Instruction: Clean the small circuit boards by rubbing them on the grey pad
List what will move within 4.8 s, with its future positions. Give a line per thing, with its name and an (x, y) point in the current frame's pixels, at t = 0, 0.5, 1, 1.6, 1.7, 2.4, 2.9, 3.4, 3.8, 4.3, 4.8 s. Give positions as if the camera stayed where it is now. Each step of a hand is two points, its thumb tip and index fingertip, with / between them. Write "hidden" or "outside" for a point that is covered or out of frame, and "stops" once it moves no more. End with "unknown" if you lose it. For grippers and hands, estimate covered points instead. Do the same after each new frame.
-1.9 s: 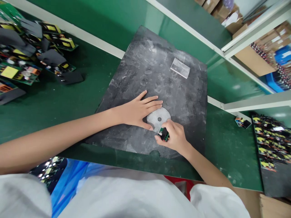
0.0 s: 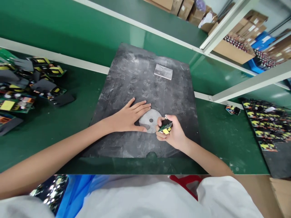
small green circuit board: (165, 127) (158, 127) (154, 140) (152, 144) (158, 129) (155, 138) (156, 138) stops
left hand: (148, 131)/(152, 108) (143, 138)/(154, 115) unknown
right hand: (165, 115)/(163, 125) (152, 130)/(158, 128) (151, 136)/(156, 133) (149, 138)/(155, 135) (152, 131)/(158, 129) (150, 136)/(155, 132) (150, 137)/(155, 133) stops

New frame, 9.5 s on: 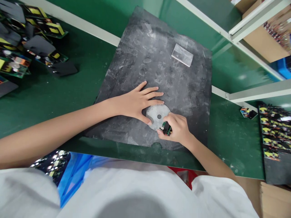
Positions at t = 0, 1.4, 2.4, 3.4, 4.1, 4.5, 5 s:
small green circuit board: (166, 128) (167, 129) (165, 129) (171, 116) (162, 131) (165, 127) (199, 111)
right hand: (158, 128)/(164, 125) (159, 129)/(164, 124) (159, 126)/(165, 125) (163, 118)/(170, 119) (159, 125)/(165, 124) (161, 122)/(168, 122) (203, 97)/(191, 110)

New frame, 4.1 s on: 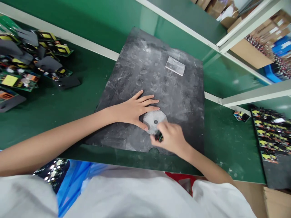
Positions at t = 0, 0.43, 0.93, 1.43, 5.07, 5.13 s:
small green circuit board: (159, 136) (162, 132) (190, 116) (182, 126) hidden hidden
right hand: (156, 130)/(162, 129) (157, 128)/(164, 128) (193, 103)/(183, 115) (185, 111)/(177, 123) (143, 127)/(155, 115) (143, 128)/(155, 116)

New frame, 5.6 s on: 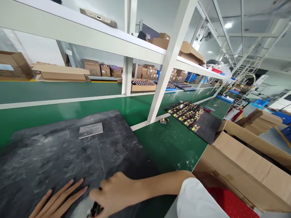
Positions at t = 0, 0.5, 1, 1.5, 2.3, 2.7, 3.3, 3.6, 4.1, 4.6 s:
small green circuit board: (95, 210) (95, 215) outside outside (104, 212) (103, 211) outside outside outside outside
right hand: outside/(97, 200) outside/(96, 202) outside outside/(103, 215) outside/(103, 215) outside/(102, 213) outside outside stops

